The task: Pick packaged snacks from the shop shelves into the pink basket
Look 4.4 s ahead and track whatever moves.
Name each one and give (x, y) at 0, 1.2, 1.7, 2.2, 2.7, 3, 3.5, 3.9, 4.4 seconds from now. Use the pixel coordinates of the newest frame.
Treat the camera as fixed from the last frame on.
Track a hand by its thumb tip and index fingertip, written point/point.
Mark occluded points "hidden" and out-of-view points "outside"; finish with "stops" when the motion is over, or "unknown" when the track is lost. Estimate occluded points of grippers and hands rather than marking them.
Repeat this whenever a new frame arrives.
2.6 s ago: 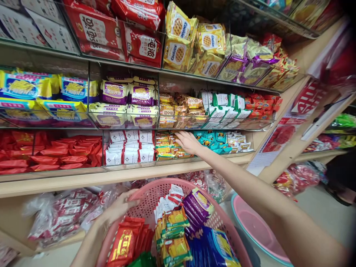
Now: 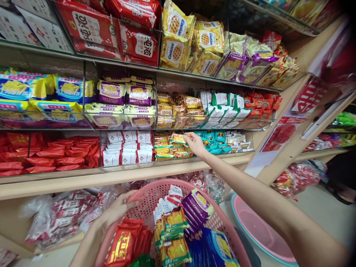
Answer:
pink perforated basket: (172, 234) (169, 255) (169, 254) (169, 253) (170, 239) (170, 237) stops
yellow-green cracker packet: (179, 139) (176, 248) (176, 244) (176, 243) stops
right hand: (183, 135)/(183, 136) outside/(174, 238) (183, 261)/(177, 238) (186, 255)/(180, 235) (178, 169)/(181, 162) (185, 141)/(183, 137) (191, 143)/(185, 138) (192, 144)/(186, 145) (191, 146)/(187, 146)

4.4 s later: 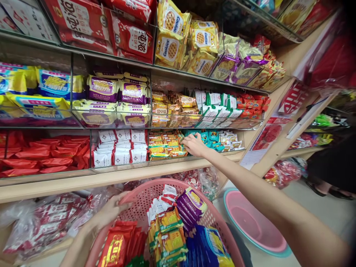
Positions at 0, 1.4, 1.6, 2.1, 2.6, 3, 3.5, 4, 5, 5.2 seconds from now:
right hand: (186, 146)/(182, 145) (187, 145)/(185, 147) (189, 151)/(184, 148) (188, 153)/(184, 150) (189, 151)/(182, 151) (187, 150)/(181, 148) (180, 150)/(180, 147) (184, 143)/(184, 140) (176, 154)/(175, 150) (175, 156)/(173, 152)

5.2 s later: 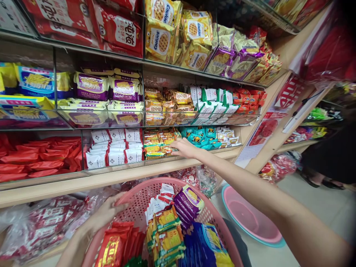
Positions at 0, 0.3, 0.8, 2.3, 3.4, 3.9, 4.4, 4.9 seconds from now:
pink perforated basket: (164, 234) (163, 234) (163, 235) (162, 234) (162, 241) (162, 251) (161, 253) (162, 254)
yellow-green cracker packet: (171, 144) (171, 143) (171, 143) hidden (170, 146) (177, 211) (172, 236) (173, 238)
right hand: (172, 154)/(169, 150) (174, 154)/(170, 151) (184, 147)/(179, 146) (152, 158)/(149, 145) (168, 153)/(169, 146) (177, 214)/(177, 201) (174, 256)/(170, 227) (176, 254)/(172, 233)

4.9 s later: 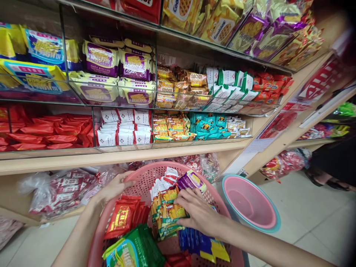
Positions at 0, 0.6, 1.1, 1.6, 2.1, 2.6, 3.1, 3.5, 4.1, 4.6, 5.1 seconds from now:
pink perforated basket: (165, 223) (165, 222) (164, 221) (164, 215) stops
right hand: (178, 225)/(176, 208) (179, 228)/(176, 211) (179, 224)/(175, 207) (189, 145)/(186, 141) (192, 133)/(189, 134) (193, 126)/(192, 128) (191, 129)/(188, 131) (195, 127)/(190, 127) (193, 130)/(188, 132) (179, 140)/(178, 135) (181, 129)/(183, 129)

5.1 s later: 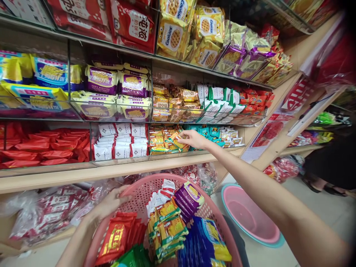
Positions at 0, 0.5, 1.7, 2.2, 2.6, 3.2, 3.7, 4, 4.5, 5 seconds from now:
pink perforated basket: (163, 231) (163, 239) (163, 241) (163, 241) (163, 241) (165, 244) (160, 265) (161, 264) (163, 242) (164, 240)
yellow-green cracker packet: (177, 139) (182, 166) (168, 207) stops
left hand: (135, 197)/(137, 188) (136, 196)/(137, 189) (135, 198)/(136, 188) (136, 198)/(137, 188) (137, 196)/(137, 188) (133, 199)/(136, 190) (120, 204)/(122, 201) (120, 209)/(120, 208) (122, 206)/(124, 207) (121, 206)/(123, 206)
right hand: (177, 141)/(179, 141) (183, 161)/(182, 161) (168, 215)/(163, 203) (172, 220)/(163, 203) (173, 220)/(166, 208) (228, 222)/(227, 212) (231, 240)/(222, 237) (232, 232)/(226, 241) (174, 161)/(170, 151) (157, 153)/(152, 147)

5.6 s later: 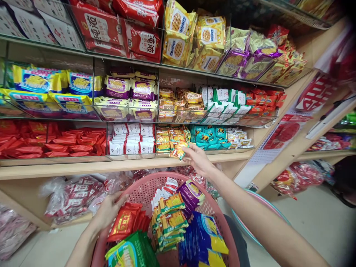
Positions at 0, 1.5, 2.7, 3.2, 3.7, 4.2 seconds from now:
pink perforated basket: (165, 231) (164, 241) (164, 240) (162, 234) (166, 220) (168, 217)
yellow-green cracker packet: (179, 151) (174, 219) stops
right hand: (182, 148)/(183, 146) (180, 232)/(172, 214) (178, 231)/(175, 213) (189, 212)/(187, 194) (219, 213)/(216, 207) (218, 205)/(215, 199)

